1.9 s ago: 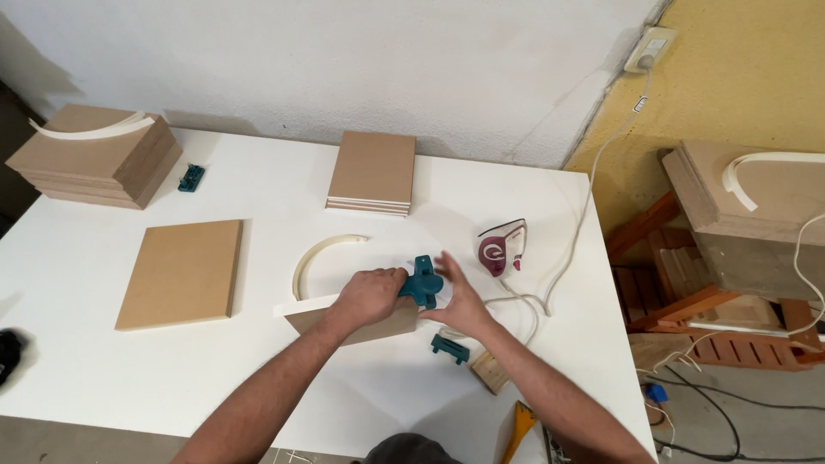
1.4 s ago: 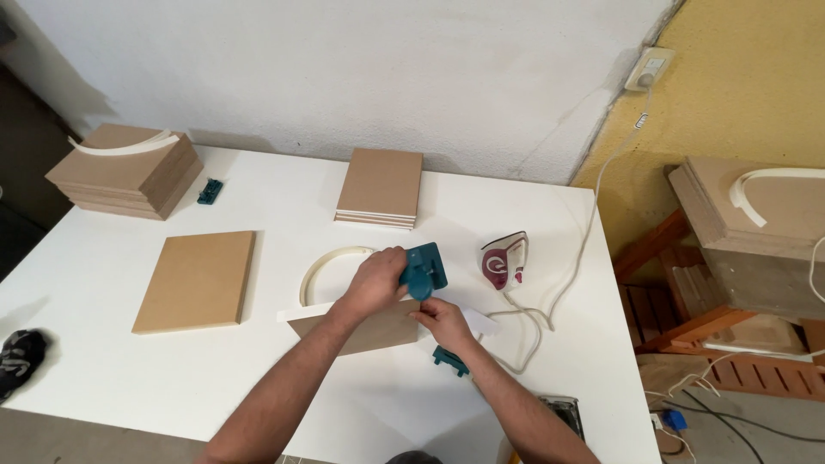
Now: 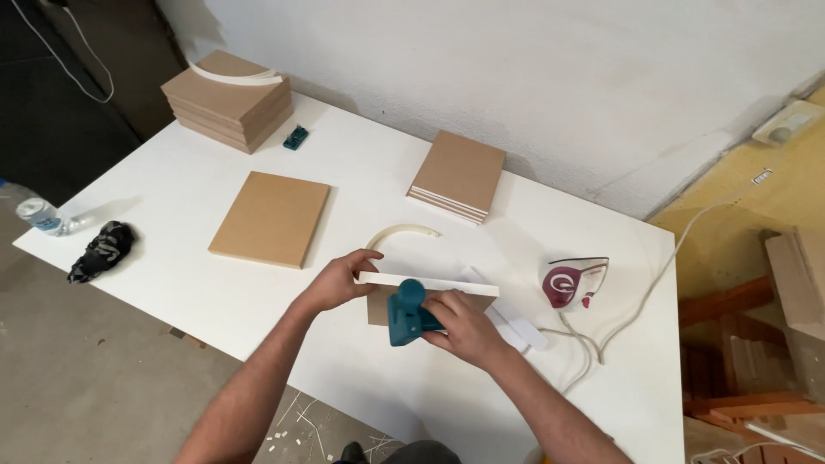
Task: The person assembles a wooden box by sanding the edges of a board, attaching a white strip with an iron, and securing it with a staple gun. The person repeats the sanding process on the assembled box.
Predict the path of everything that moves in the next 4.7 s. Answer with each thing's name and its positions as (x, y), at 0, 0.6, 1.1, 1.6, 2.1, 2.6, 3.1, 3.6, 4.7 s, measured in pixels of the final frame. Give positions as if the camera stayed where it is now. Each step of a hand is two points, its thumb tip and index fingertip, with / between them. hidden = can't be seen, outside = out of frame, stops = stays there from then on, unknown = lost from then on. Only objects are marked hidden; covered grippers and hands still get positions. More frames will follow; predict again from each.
large teal end cutter with knob and handle: (409, 316) (371, 295) (369, 286) (372, 273) (368, 274) (360, 284) (219, 414) (305, 276) (336, 218)
left hand: (373, 293)/(380, 264) (376, 294)/(380, 280) (378, 294)/(378, 284) (368, 298)/(374, 283) (371, 245)/(362, 265) (365, 280)/(350, 273) (206, 406)/(211, 407) (305, 269)/(293, 282) (374, 296)/(376, 290)
right hand: (419, 334)/(421, 305) (380, 312)/(382, 286) (379, 303)/(383, 278) (387, 294)/(395, 275) (382, 294)/(393, 278) (378, 268)/(394, 275) (380, 264)/(394, 274) (418, 296)/(420, 285) (393, 285)/(410, 256)

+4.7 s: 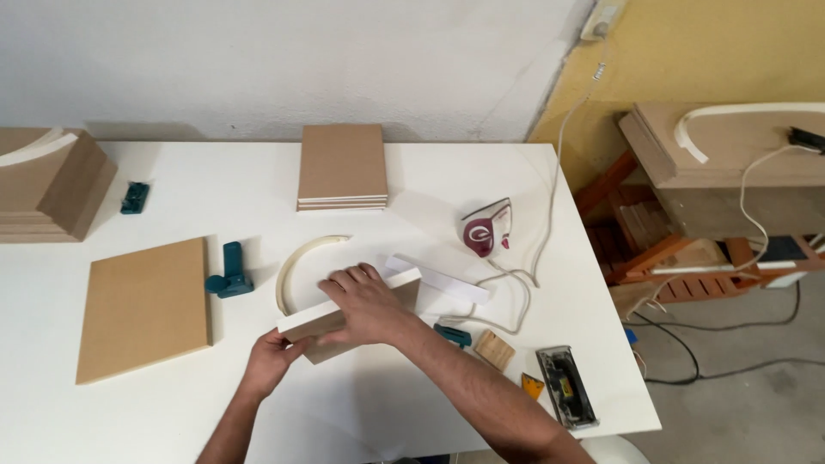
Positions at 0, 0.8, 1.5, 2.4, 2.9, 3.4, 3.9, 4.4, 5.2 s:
square MDF board with white edge banding: (355, 317) (374, 426) (365, 428) stops
small teal rectangular edge trimmer: (452, 335) (452, 335) (452, 335) outside outside outside outside outside outside
left hand: (312, 343)/(311, 335) (372, 389)/(385, 378) (390, 458)/(418, 431) stops
right hand: (324, 334)/(328, 293) outside/(404, 462) (437, 358)/(457, 349) outside outside outside outside outside outside

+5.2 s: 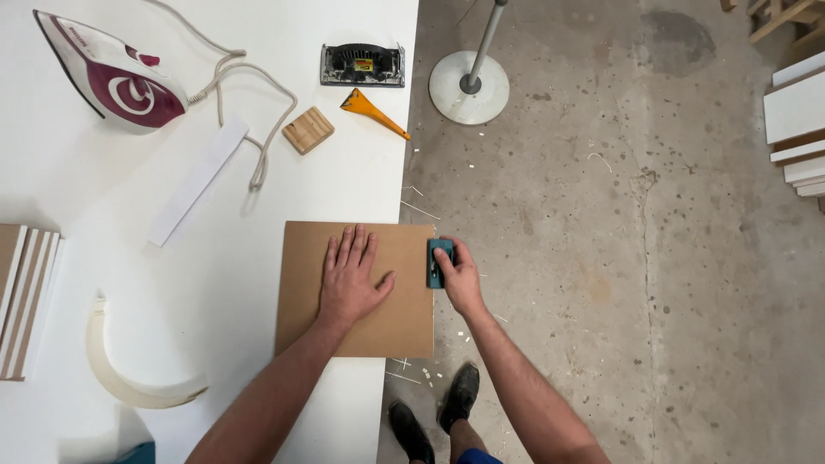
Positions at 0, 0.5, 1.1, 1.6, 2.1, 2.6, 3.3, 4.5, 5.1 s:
square MDF board with white edge banding: (357, 289) (357, 289) (359, 299) (355, 302) (353, 267) (351, 282) stops
small teal rectangular edge trimmer: (440, 263) (470, 205) (491, 294) (497, 374) (485, 400) (442, 373) (431, 350) (485, 215) (432, 358)
left hand: (392, 276)/(375, 235) (392, 277)/(374, 237) (405, 312)/(392, 271) (399, 361)/(410, 321) (410, 226)/(398, 207) (395, 262)/(372, 226) stops
right hand: (437, 250)/(442, 237) (462, 191)/(474, 185) (496, 261)/(490, 265) (497, 361)/(497, 356) (484, 389)/(479, 376) (443, 358)/(443, 339) (431, 341)/(433, 322) (479, 212)/(489, 192) (432, 344)/(433, 328)

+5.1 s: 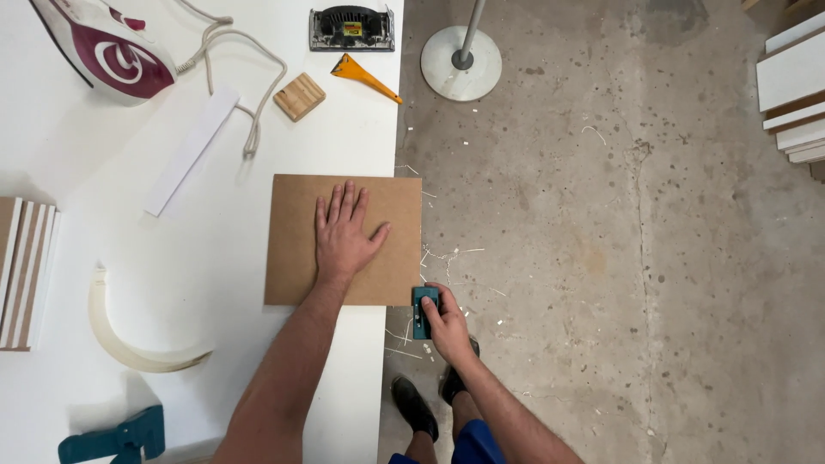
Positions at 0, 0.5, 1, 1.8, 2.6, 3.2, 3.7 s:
small teal rectangular edge trimmer: (425, 313) (426, 285) (430, 173) (467, 162) (481, 179) (467, 160) (303, 151)
right hand: (426, 301)/(427, 286) (423, 270)/(426, 260) (428, 156)/(433, 156) (460, 146)/(462, 141) (474, 166)/(475, 162) (455, 146)/(465, 140) (294, 147)/(297, 132)

